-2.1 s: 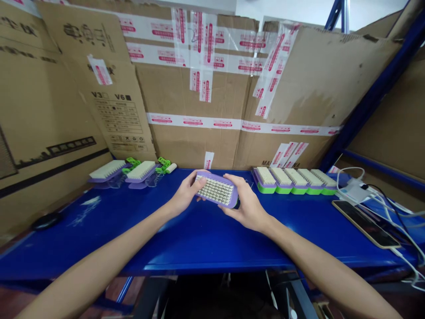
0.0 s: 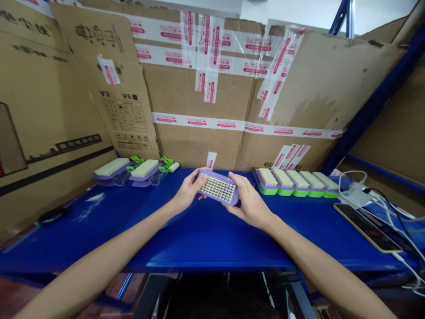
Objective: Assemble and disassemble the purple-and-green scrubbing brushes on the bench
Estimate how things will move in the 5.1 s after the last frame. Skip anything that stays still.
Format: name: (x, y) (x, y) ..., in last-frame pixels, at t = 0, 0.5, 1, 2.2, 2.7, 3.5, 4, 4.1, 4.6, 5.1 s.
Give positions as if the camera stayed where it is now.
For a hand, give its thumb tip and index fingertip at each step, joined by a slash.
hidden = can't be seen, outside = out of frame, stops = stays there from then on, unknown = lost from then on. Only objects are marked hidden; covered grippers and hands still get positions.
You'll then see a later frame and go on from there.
purple brush body with white bristles: (218, 188) (217, 187) (218, 187) (217, 186) (217, 186) (216, 186) (217, 186) (217, 186) (213, 186) (202, 170)
left hand: (207, 175)/(211, 172) (206, 174)/(210, 172) (207, 174)/(210, 173) (207, 173)/(209, 172) (207, 174)/(210, 173) (206, 172)/(205, 170) (205, 172)/(204, 168) (206, 172)/(205, 169) (203, 170)/(206, 170) (194, 162)/(189, 164)

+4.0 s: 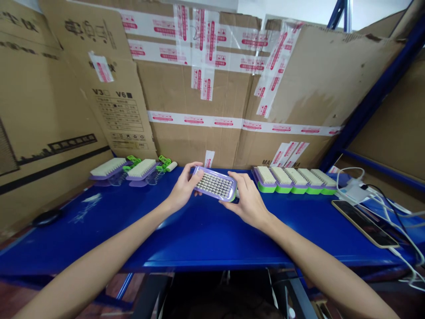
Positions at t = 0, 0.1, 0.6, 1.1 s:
purple brush body with white bristles: (215, 184) (215, 184) (211, 184) (200, 168)
left hand: (203, 170)/(202, 166) (204, 171)/(203, 167) (200, 169)/(203, 168) (191, 161)/(187, 162)

